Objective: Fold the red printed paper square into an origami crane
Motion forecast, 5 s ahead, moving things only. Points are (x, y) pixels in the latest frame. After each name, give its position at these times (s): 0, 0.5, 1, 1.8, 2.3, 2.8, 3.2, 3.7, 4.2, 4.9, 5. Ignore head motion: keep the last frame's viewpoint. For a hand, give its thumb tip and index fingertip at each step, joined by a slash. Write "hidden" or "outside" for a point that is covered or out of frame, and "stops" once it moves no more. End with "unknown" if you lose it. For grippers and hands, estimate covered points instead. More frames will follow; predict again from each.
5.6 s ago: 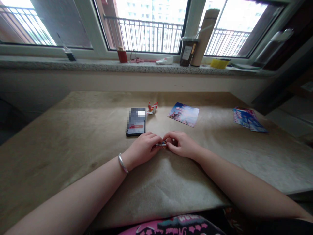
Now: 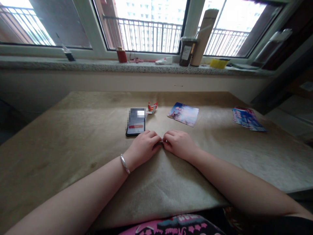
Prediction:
red printed origami paper: (162, 142) (162, 140) (162, 143) (159, 138) (158, 136) (159, 134) (157, 137) (156, 136) (156, 138) stops
left hand: (159, 145)/(160, 144) (159, 142)/(159, 144) (160, 142)/(157, 145) (161, 140)/(161, 136) (161, 140)/(163, 138) (160, 137)/(162, 138) (158, 136)/(158, 140) (158, 134)/(157, 138) (158, 135)/(158, 138) (159, 137)/(157, 141) (159, 138)/(157, 141)
right hand: (164, 142)/(166, 143) (164, 142)/(165, 142) (165, 143)/(165, 144) (167, 139)/(168, 141) (166, 138)/(166, 139) (165, 141)/(166, 141) (163, 145)/(163, 146) (158, 135)/(156, 132) (156, 133)/(157, 132) (158, 136)/(159, 135) (158, 137)/(159, 136)

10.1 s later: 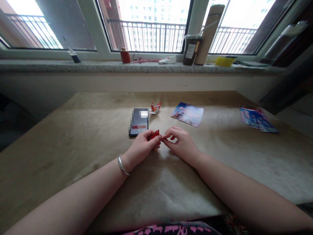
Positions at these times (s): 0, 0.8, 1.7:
red printed origami paper: (156, 138) (155, 137) (162, 134)

